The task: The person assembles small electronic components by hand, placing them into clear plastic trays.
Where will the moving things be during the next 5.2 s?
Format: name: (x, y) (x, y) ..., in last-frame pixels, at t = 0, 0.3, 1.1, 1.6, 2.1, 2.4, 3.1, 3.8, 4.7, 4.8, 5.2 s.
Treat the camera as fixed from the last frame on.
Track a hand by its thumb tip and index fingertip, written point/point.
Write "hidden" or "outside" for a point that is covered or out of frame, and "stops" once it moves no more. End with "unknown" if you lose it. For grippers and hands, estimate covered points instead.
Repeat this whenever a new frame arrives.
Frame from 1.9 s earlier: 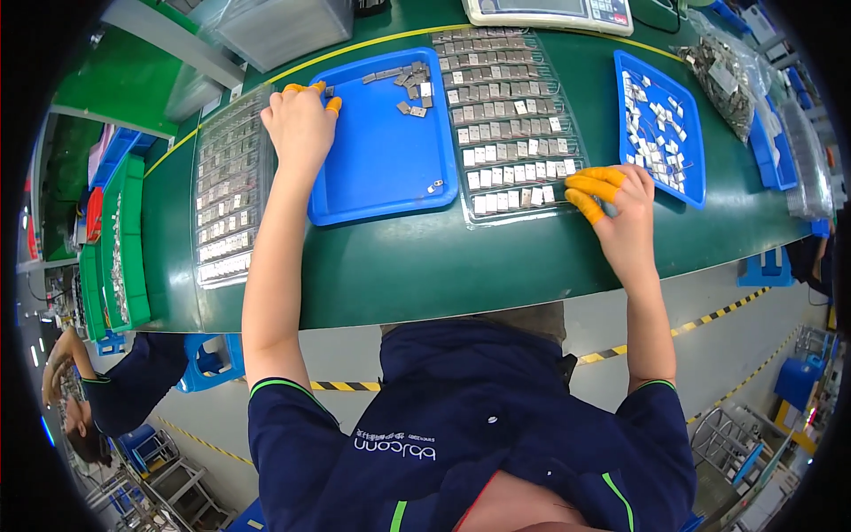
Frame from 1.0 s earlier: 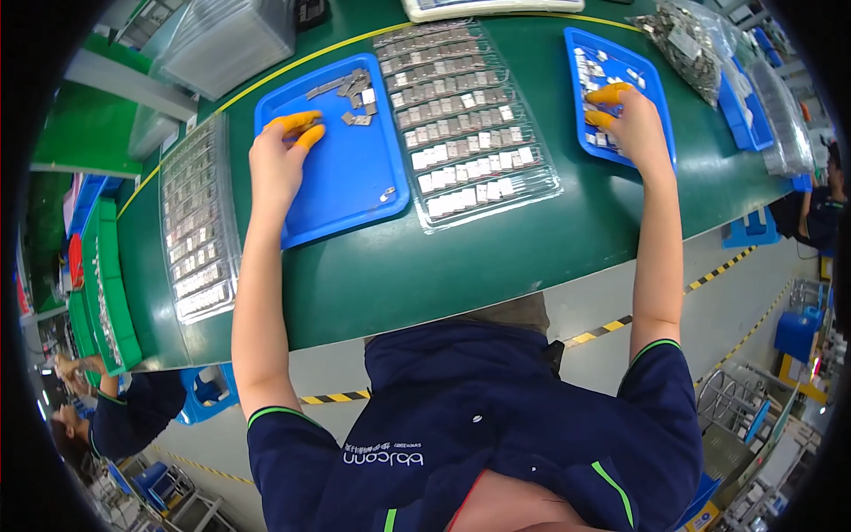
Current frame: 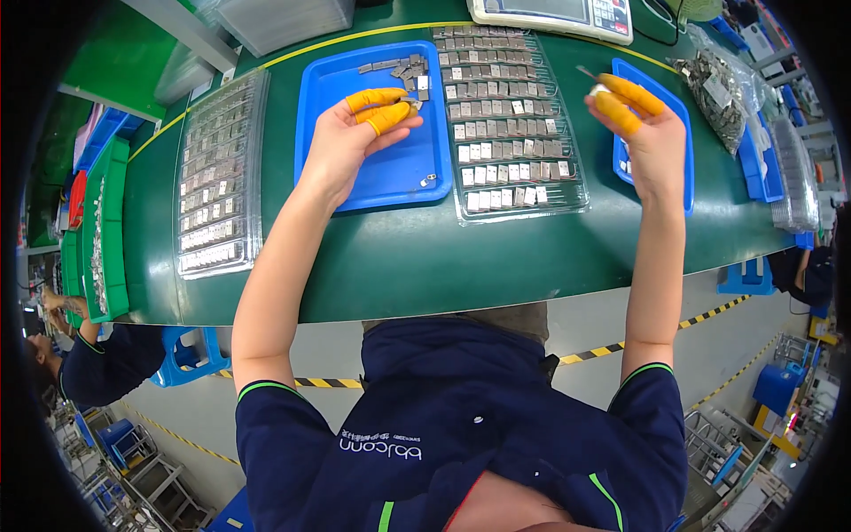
small metal shell: (411, 102) (412, 105) (449, 140) (445, 140) (456, 157) (504, 143) (538, 196) (543, 194) hidden hidden hidden
small white insert with wire: (600, 90) (531, 94) (473, 130) (465, 143) (463, 159) (510, 144) (542, 197) hidden hidden hidden hidden
left hand: (396, 110)/(403, 97) (409, 116)/(408, 97) (442, 151)/(443, 128) (437, 148)/(439, 129) (439, 159)/(449, 138) (465, 157)/(466, 122) (495, 239)/(518, 201) (507, 242)/(529, 196) (503, 217)/(506, 198) (503, 213)/(506, 190) (505, 219)/(508, 202)
right hand: (604, 98)/(600, 81) (536, 99)/(532, 79) (486, 139)/(483, 117) (483, 151)/(483, 133) (474, 164)/(470, 144) (520, 159)/(523, 139) (558, 211)/(559, 196) (549, 221)/(560, 201) (547, 230)/(560, 206) (566, 219)/(579, 196) (559, 218)/(565, 201)

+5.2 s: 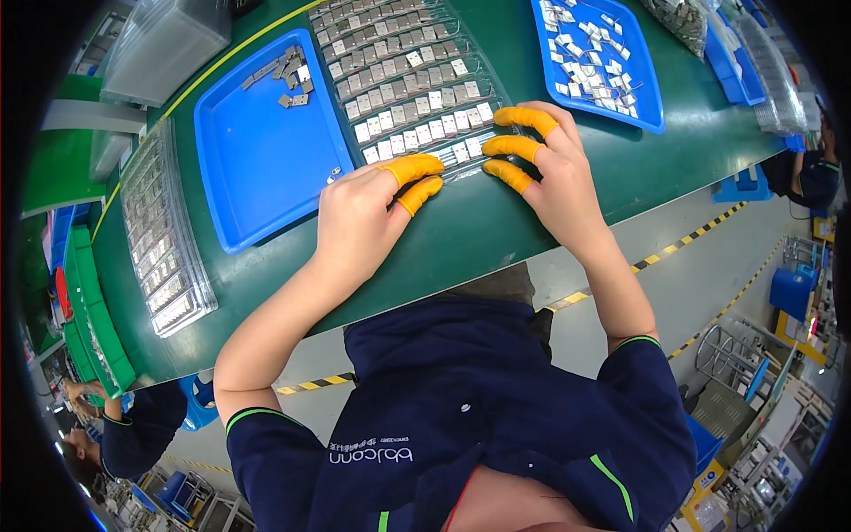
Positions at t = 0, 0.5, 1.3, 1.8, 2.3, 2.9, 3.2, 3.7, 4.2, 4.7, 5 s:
small metal shell: hidden hidden hidden hidden hidden hidden hidden hidden hidden (294, 99) (311, 99)
left hand: (431, 188)/(428, 168) (430, 187)/(428, 170) (430, 188)/(423, 164) (427, 185)/(425, 160) (448, 163)/(433, 135) (442, 152)/(435, 128) (439, 150)/(436, 123) (240, 105)/(240, 86) (289, 110)/(277, 95) (272, 108)/(276, 91) (279, 119)/(288, 101)
right hand: (500, 168)/(500, 148) (507, 157)/(506, 143) (491, 164)/(486, 150) (484, 175)/(474, 152) (485, 175)/(483, 154) (494, 159)/(496, 139) (501, 153)/(500, 136) (609, 153)/(624, 46) unknown

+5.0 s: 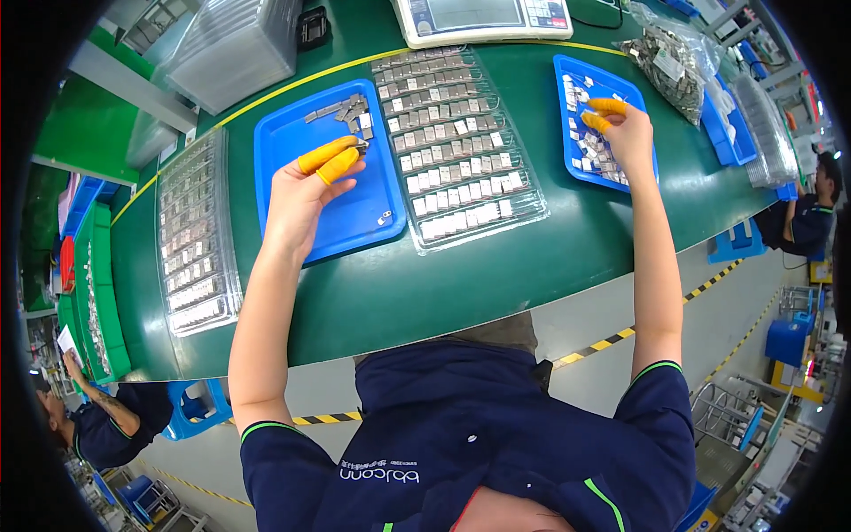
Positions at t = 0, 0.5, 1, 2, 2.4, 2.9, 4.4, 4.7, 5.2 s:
small metal shell: (362, 145) (403, 170) (415, 183) (513, 203) (504, 207) (511, 204) stops
small white insert with wire: (594, 113) (428, 153) (426, 178) (519, 202) (508, 207) hidden hidden hidden hidden
small metal shell: hidden hidden hidden hidden hidden hidden (424, 242) (435, 259) (447, 267)
small white insert with wire: hidden hidden hidden hidden hidden hidden (444, 245) (452, 264) (466, 270)
left hand: (338, 157)/(345, 143) (384, 178)/(389, 161) (402, 191)/(406, 177) (398, 187)/(399, 167) (341, 155)/(345, 144) (304, 141)/(304, 119) (413, 249)/(416, 225) (427, 269)/(426, 245) (441, 278)/(438, 255)
right hand: (587, 118)/(590, 107) (439, 161)/(438, 140) (437, 187)/(435, 165) (532, 211)/(535, 202) (531, 214)/(525, 204) (596, 142)/(595, 126) (461, 257)/(462, 228) (469, 273)/(472, 253) (483, 281)/(484, 263)

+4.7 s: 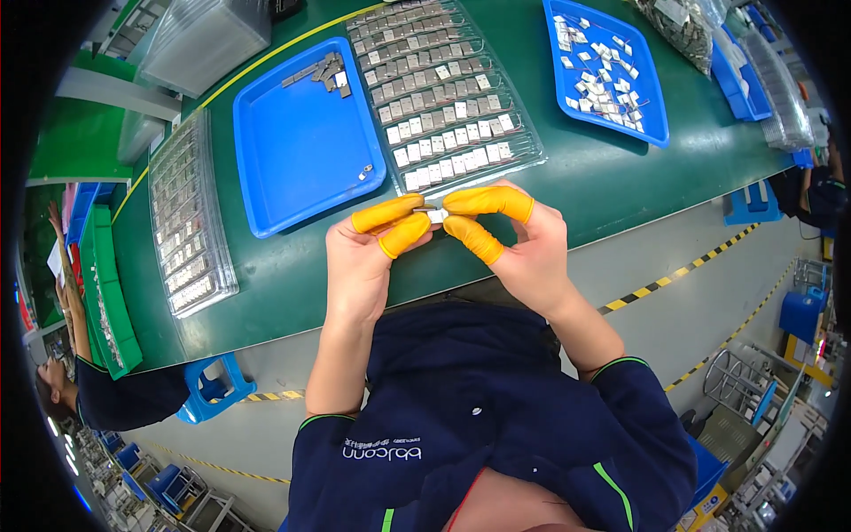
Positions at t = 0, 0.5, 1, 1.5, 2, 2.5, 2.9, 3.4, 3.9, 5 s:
small metal shell: (424, 213) (438, 221) (467, 250) (468, 220) (480, 236) (486, 186) (527, 135) (515, 148) stops
small white insert with wire: (437, 215) (454, 222) (482, 255) (473, 222) (487, 238) (491, 187) (535, 136) hidden hidden hidden
left hand: (413, 223)/(412, 199) (428, 232)/(426, 209) (451, 259)/(451, 235) (467, 243)/(461, 208) (476, 255)/(468, 216) (483, 206)/(479, 180) (498, 168)/(493, 138) (505, 206)/(506, 166) (397, 173)/(380, 126) (444, 225)/(418, 181)
right hand: (458, 225)/(459, 203) (474, 234)/(474, 213) (483, 266)/(476, 237) (496, 240)/(492, 222) (509, 254)/(502, 235) (537, 209)/(543, 171) (551, 159)/(556, 138) (547, 165)/(537, 147) (568, 125)/(559, 98) (536, 145)/(533, 119)

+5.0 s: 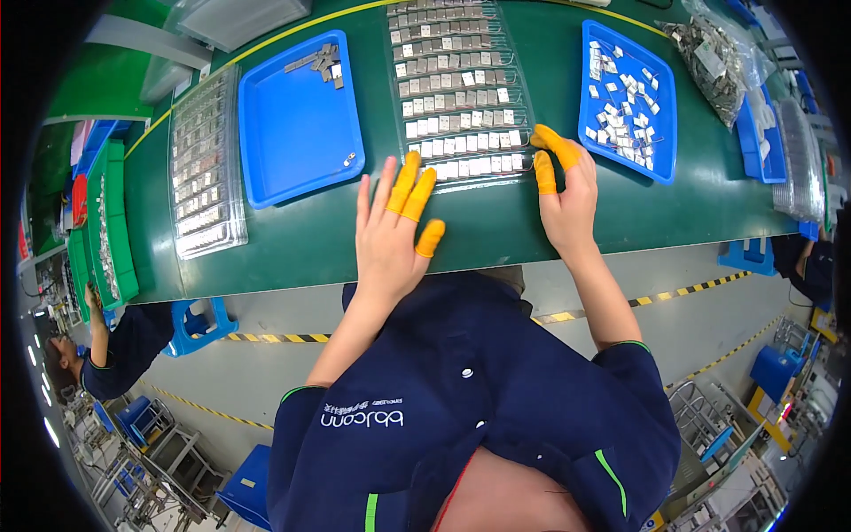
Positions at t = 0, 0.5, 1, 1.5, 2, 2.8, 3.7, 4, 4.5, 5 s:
clear plastic tray filled with metal components: (459, 84) (459, 91) (455, 102) stops
left hand: (442, 217)/(428, 173) (417, 212)/(398, 175) (487, 241)/(469, 189) (481, 241)/(463, 198) (477, 237)/(463, 203) (464, 230)/(449, 220) (391, 183)/(333, 148) (385, 174)/(335, 142) (387, 152)/(343, 114) (333, 198)/(307, 182)
right hand: (541, 160)/(543, 137) (541, 180)/(546, 157) (540, 179)/(544, 156) (540, 177)/(541, 153) (540, 175)/(542, 154) (539, 175)/(540, 155) (538, 121)/(536, 86) (536, 120)/(531, 89) (533, 143)/(534, 116) outside

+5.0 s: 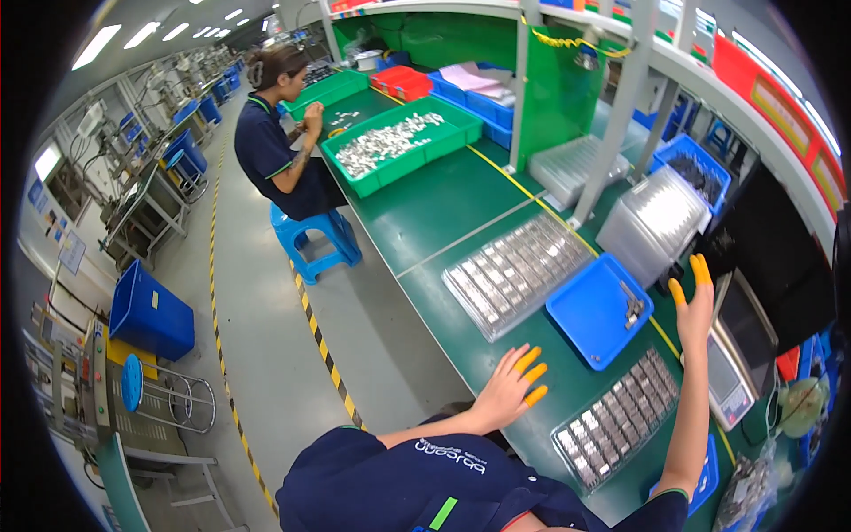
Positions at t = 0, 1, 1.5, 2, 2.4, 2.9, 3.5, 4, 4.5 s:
clear plastic tray filled with metal components: (621, 419) (621, 419) (621, 419) (621, 419) (621, 419) (621, 419) (594, 423) (544, 424) (544, 429)
empty clear plastic tray lid: hidden (667, 208) (667, 212) (726, 321) (625, 409) (621, 415) (598, 423) (547, 424) (547, 429)
left hand: (544, 391)/(547, 368) (537, 393)/(541, 384) (537, 392)/(537, 383) (519, 366)/(530, 347) (549, 413)/(560, 406) (554, 435)/(569, 409) (540, 439)/(550, 424) (478, 422)/(459, 427) (488, 415)/(495, 433)
right hand: (677, 288)/(693, 265) (668, 253)/(666, 252) (718, 247)/(726, 243) (794, 316)/(794, 296) (682, 365)/(677, 360) (673, 378)/(675, 373) (638, 396)/(662, 383) (604, 408)/(633, 381) (616, 365)/(622, 344)

